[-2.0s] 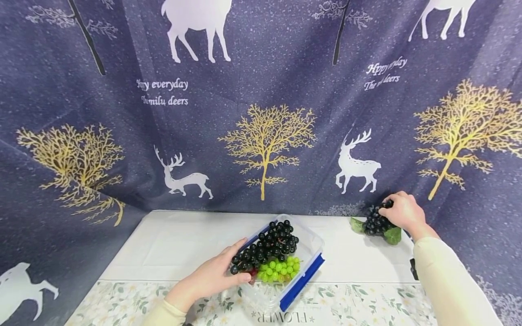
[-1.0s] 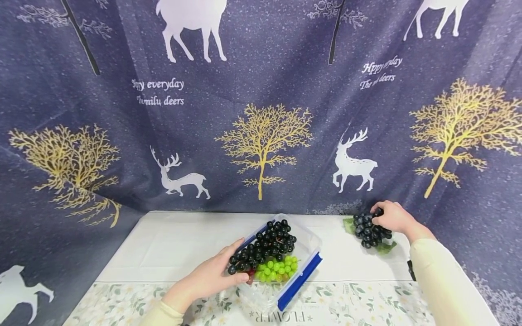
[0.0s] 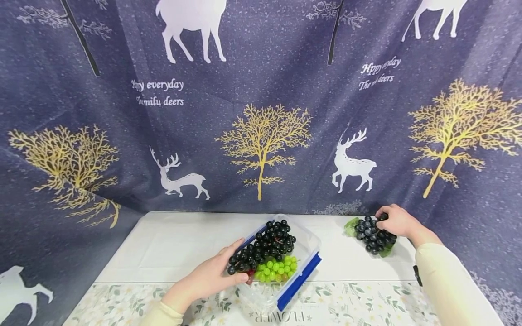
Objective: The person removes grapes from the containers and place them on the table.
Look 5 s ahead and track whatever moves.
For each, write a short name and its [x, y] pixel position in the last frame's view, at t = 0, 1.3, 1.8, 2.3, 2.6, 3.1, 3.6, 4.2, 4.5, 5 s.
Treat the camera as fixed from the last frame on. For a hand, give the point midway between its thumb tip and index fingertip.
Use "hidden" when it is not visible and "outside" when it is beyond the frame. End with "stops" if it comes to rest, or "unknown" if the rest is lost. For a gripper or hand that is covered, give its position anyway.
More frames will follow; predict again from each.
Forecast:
dark grape bunch with green leaves: [375, 234] hidden hidden [382, 239] [384, 240] stops

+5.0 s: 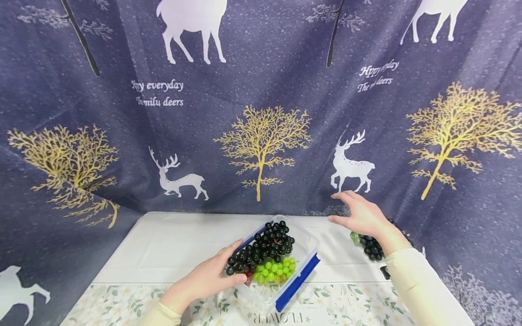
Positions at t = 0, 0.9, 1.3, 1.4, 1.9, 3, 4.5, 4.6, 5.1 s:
right hand: [330, 208] [316, 214] [309, 217] [307, 217] [298, 221] [283, 232] [266, 248] [265, 248] [260, 251]

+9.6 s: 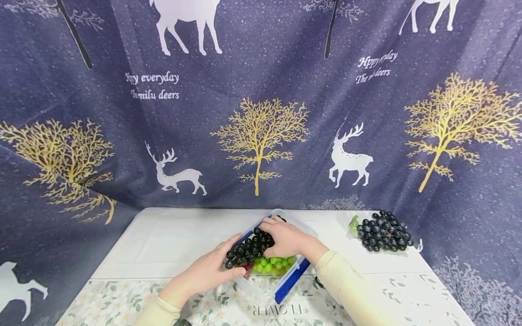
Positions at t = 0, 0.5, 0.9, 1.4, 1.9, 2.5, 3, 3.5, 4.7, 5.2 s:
long glossy black grape bunch: [260, 242] [260, 241] [260, 241] [260, 239] [260, 239] [260, 236] [261, 234] [263, 232] [266, 226] [268, 223]
right hand: [260, 241] [261, 240] [263, 236] [264, 232] [266, 232] [267, 229] [268, 226] [270, 223] [274, 216] [275, 213]

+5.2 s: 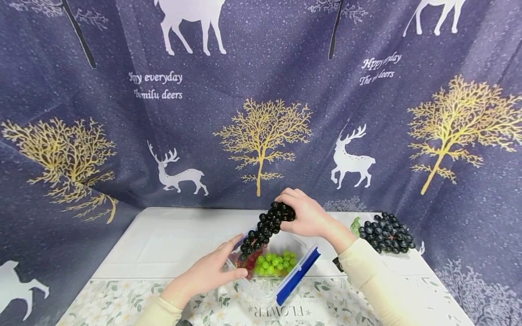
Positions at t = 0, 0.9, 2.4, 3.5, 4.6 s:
long glossy black grape bunch: [270, 224] [275, 216] [293, 203] [309, 196] [322, 194]
right hand: [277, 214] [283, 205] [303, 193] [319, 186] [331, 185]

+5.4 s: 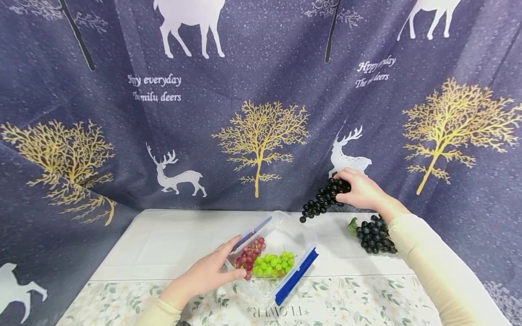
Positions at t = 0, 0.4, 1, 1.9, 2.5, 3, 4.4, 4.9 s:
long glossy black grape bunch: [327, 197] [329, 196] [334, 199] [334, 204] [332, 208] [332, 211] [327, 216] [326, 218]
right hand: [335, 187] [337, 188] [341, 190] [342, 195] [341, 199] [339, 202] [331, 210] [330, 213]

